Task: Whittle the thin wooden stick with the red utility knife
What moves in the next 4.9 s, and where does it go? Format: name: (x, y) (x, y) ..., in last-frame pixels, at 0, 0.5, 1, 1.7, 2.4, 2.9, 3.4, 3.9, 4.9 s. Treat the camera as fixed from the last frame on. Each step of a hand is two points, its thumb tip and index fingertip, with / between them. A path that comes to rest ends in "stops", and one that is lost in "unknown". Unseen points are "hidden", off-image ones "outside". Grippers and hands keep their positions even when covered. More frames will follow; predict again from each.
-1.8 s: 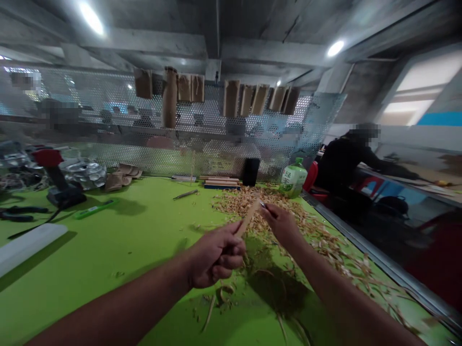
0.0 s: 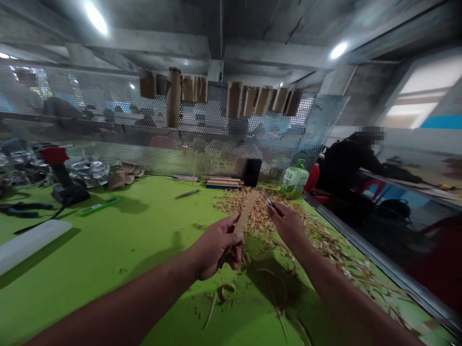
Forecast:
thin flat wooden stick: (243, 216) (235, 207) (239, 209) (246, 216) (244, 214) (243, 215) (243, 219) (244, 217) (237, 209)
red utility knife: (274, 207) (246, 228) (253, 220) (266, 210) (269, 210) (261, 214) (263, 214) (271, 208) (247, 229)
left hand: (245, 238)/(244, 215) (235, 224)/(237, 216) (238, 230)/(243, 221) (244, 234)/(250, 228) (240, 229)/(244, 230) (244, 232)/(243, 232) (243, 232)/(240, 232) (246, 233)/(243, 230) (240, 231)/(240, 224)
right hand: (267, 207)/(274, 218) (240, 231)/(245, 235) (247, 224)/(251, 227) (260, 211)/(263, 219) (262, 211)/(261, 217) (255, 218)/(256, 218) (256, 217)/(259, 219) (265, 210)/(270, 219) (242, 234)/(246, 236)

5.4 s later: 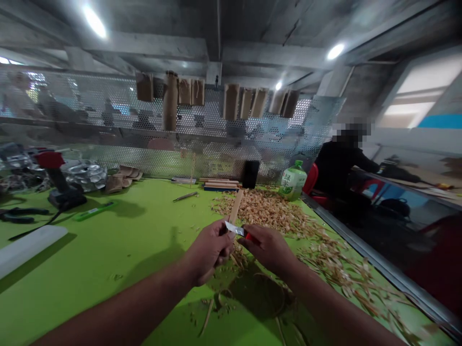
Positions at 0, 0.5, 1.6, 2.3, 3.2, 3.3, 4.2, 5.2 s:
thin flat wooden stick: (235, 212) (236, 213) (241, 214) (250, 222) (235, 212) (237, 212) (237, 215) (256, 227)
red utility knife: (245, 234) (250, 228) (253, 227) (287, 206) (248, 229) (250, 227) (255, 223) (285, 205)
left hand: (237, 234)/(238, 229) (237, 236)/(241, 230) (240, 240)/(240, 222) (246, 248)/(248, 226) (237, 234)/(239, 229) (238, 235)/(242, 229) (239, 235)/(239, 221) (249, 254)/(250, 233)
right hand: (241, 239)/(247, 243) (242, 234)/(247, 238) (245, 231)/(248, 231) (278, 202)/(281, 216) (242, 235)/(243, 233) (244, 232)/(246, 231) (248, 227)/(252, 229) (276, 203)/(281, 216)

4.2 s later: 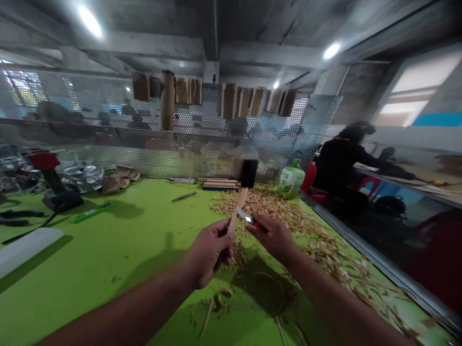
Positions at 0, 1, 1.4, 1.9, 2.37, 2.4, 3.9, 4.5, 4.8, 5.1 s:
thin flat wooden stick: (236, 214) (256, 227) (236, 212) (238, 210) (238, 218) (238, 219) (249, 230) (248, 227) (240, 216) (237, 211)
red utility knife: (254, 222) (284, 204) (263, 214) (250, 224) (259, 216) (260, 214) (270, 219) (274, 216) (252, 219) (252, 221)
left hand: (238, 234)/(238, 220) (249, 253)/(250, 233) (233, 228)/(236, 221) (236, 229)/(240, 222) (239, 235)/(241, 223) (239, 235)/(242, 224) (246, 245)/(251, 245) (243, 246)/(248, 249) (242, 237)/(239, 239) (234, 230)/(238, 232)
right hand: (248, 226)/(252, 229) (275, 202)/(281, 215) (256, 217)/(258, 220) (244, 229)/(246, 229) (252, 220)/(254, 221) (253, 218)/(256, 220) (262, 214)/(258, 216) (269, 206)/(266, 213) (249, 224)/(251, 227) (247, 225)/(249, 225)

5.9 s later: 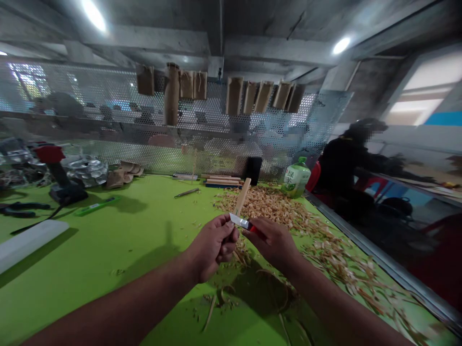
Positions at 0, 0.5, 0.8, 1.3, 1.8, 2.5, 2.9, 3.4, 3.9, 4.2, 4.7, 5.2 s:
thin flat wooden stick: (240, 205) (251, 212) (238, 207) (237, 204) (246, 212) (255, 230) (251, 212) (225, 207) (233, 210) (236, 215) (235, 220) (246, 221)
red utility knife: (250, 226) (287, 201) (270, 206) (248, 227) (266, 208) (284, 212) (297, 211) (247, 238) (258, 217) (250, 224) (256, 217) (290, 201)
left hand: (236, 224)/(236, 223) (243, 233)/(246, 229) (238, 227)/(236, 213) (236, 223)/(234, 226) (241, 232)/(246, 223) (246, 242)/(251, 250) (227, 215)/(227, 219) (232, 214)/(234, 218) (234, 224)/(235, 211) (240, 227)/(242, 219) (240, 231)/(243, 215) (243, 237)/(245, 218)
right hand: (244, 231)/(249, 234) (278, 201)/(280, 211) (265, 209)/(270, 220) (242, 232)/(248, 236) (262, 211)/(266, 221) (271, 207)/(274, 211) (287, 199)/(289, 208) (232, 248)/(241, 249) (252, 222)/(256, 224) (245, 229)/(247, 232) (253, 222)/(251, 218) (280, 200)/(281, 209)

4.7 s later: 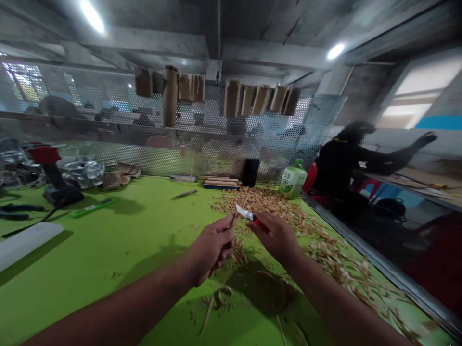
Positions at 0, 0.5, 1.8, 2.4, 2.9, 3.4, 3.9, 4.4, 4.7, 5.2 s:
thin flat wooden stick: (233, 221) (243, 223) (230, 231) (232, 228) (231, 224) (232, 223) (238, 229) (230, 225) (232, 228) (232, 221)
red utility knife: (254, 218) (287, 203) (274, 205) (261, 213) (266, 209) (250, 220) (268, 207) (248, 223) (258, 213) (249, 221)
left hand: (238, 233)/(241, 217) (241, 238)/(243, 219) (232, 229)/(237, 219) (234, 231)/(239, 228) (231, 228)/(239, 225) (234, 227)/(237, 227) (237, 238)/(243, 233) (232, 227)/(235, 226) (234, 231)/(238, 232) (231, 225)/(237, 216)
right hand: (251, 223)/(249, 219) (277, 202)/(279, 211) (267, 207)/(272, 216) (252, 216)/(253, 217) (259, 211)/(263, 219) (243, 225)/(246, 227) (262, 209)/(267, 218) (242, 227)/(247, 230) (252, 215)/(256, 221) (243, 226)/(249, 231)

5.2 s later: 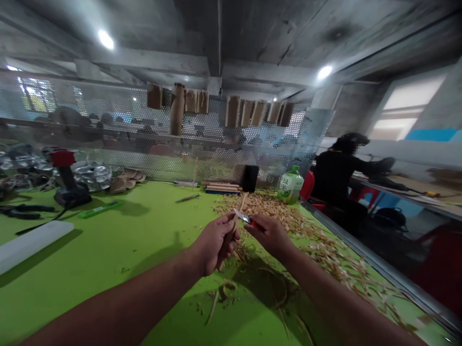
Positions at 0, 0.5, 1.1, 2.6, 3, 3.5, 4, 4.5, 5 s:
thin flat wooden stick: (235, 220) (235, 223) (235, 222) (241, 229) (236, 222) (246, 227) (238, 221) (239, 222) (234, 223)
red utility knife: (250, 221) (256, 217) (252, 222) (281, 207) (254, 222) (272, 206) (255, 219) (262, 213) (254, 218)
left hand: (235, 223)/(239, 216) (237, 226)/(242, 216) (237, 225)/(242, 216) (241, 228)/(246, 215) (244, 228)/(244, 217) (251, 239)/(251, 219) (242, 228)/(246, 219) (243, 234)/(246, 216) (239, 225)/(245, 217)
right hand: (245, 225)/(251, 231) (251, 220)/(253, 222) (247, 226)/(251, 229) (272, 205)/(279, 217) (247, 226)/(254, 232) (265, 208)/(273, 219) (248, 224)/(254, 231) (255, 215)/(261, 222) (249, 223)/(254, 229)

